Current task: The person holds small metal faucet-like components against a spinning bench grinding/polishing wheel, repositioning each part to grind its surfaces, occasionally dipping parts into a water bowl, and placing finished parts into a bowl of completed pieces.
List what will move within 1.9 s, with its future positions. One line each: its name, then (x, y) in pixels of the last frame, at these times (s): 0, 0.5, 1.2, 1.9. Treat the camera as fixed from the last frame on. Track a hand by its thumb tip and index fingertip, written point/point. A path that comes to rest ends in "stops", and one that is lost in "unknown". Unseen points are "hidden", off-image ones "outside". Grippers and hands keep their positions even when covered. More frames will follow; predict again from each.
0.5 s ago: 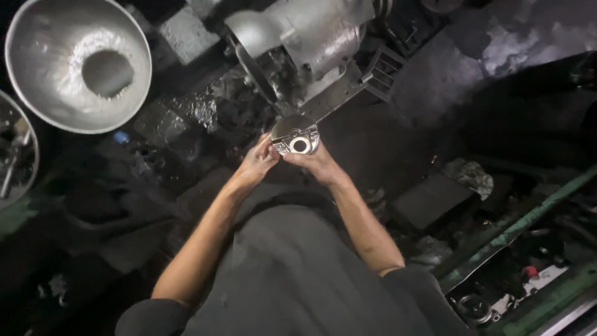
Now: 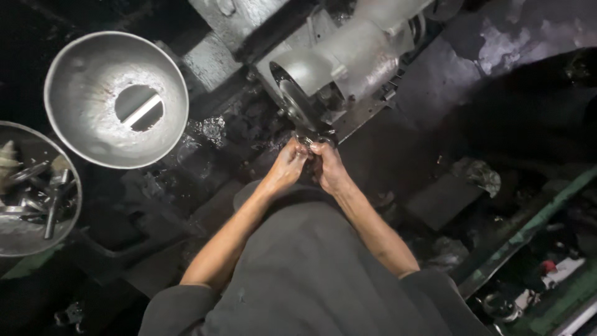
small metal faucet component: (315, 142) (300, 136) (318, 143) (303, 143)
left hand: (305, 148)/(309, 150) (290, 151)/(300, 144) (314, 147)/(317, 141) (298, 164)/(300, 143)
right hand: (315, 145)/(308, 150) (302, 147)/(298, 153) (322, 150)/(308, 148) (305, 159)/(295, 156)

